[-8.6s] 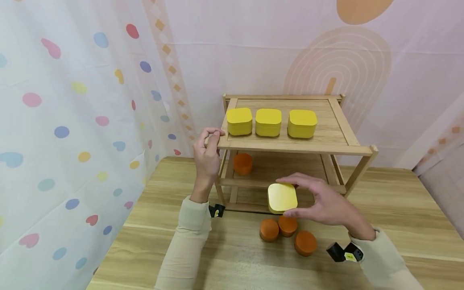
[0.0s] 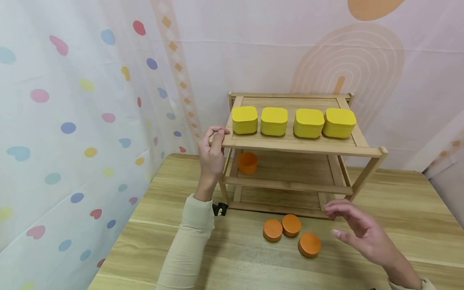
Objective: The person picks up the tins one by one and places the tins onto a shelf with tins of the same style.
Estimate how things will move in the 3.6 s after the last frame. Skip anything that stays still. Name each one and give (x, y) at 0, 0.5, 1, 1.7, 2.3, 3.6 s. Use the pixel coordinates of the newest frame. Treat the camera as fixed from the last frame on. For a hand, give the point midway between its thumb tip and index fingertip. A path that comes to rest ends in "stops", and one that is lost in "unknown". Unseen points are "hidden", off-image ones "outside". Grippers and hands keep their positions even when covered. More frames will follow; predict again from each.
right hand: (319, 221) (306, 227) (302, 233) (299, 241) (297, 250) (302, 248)

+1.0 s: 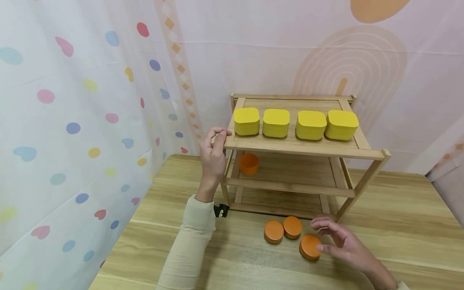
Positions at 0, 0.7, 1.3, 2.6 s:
right hand: (303, 235) (300, 243) (298, 252) (303, 251)

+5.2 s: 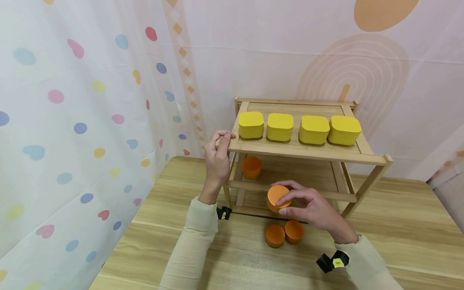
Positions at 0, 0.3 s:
round orange tin: (278, 199) (276, 189)
right hand: (270, 208) (266, 198)

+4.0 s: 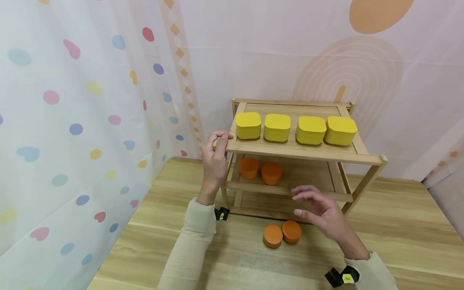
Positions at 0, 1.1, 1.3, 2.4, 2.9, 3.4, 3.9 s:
right hand: (284, 206) (281, 232) (281, 234) stops

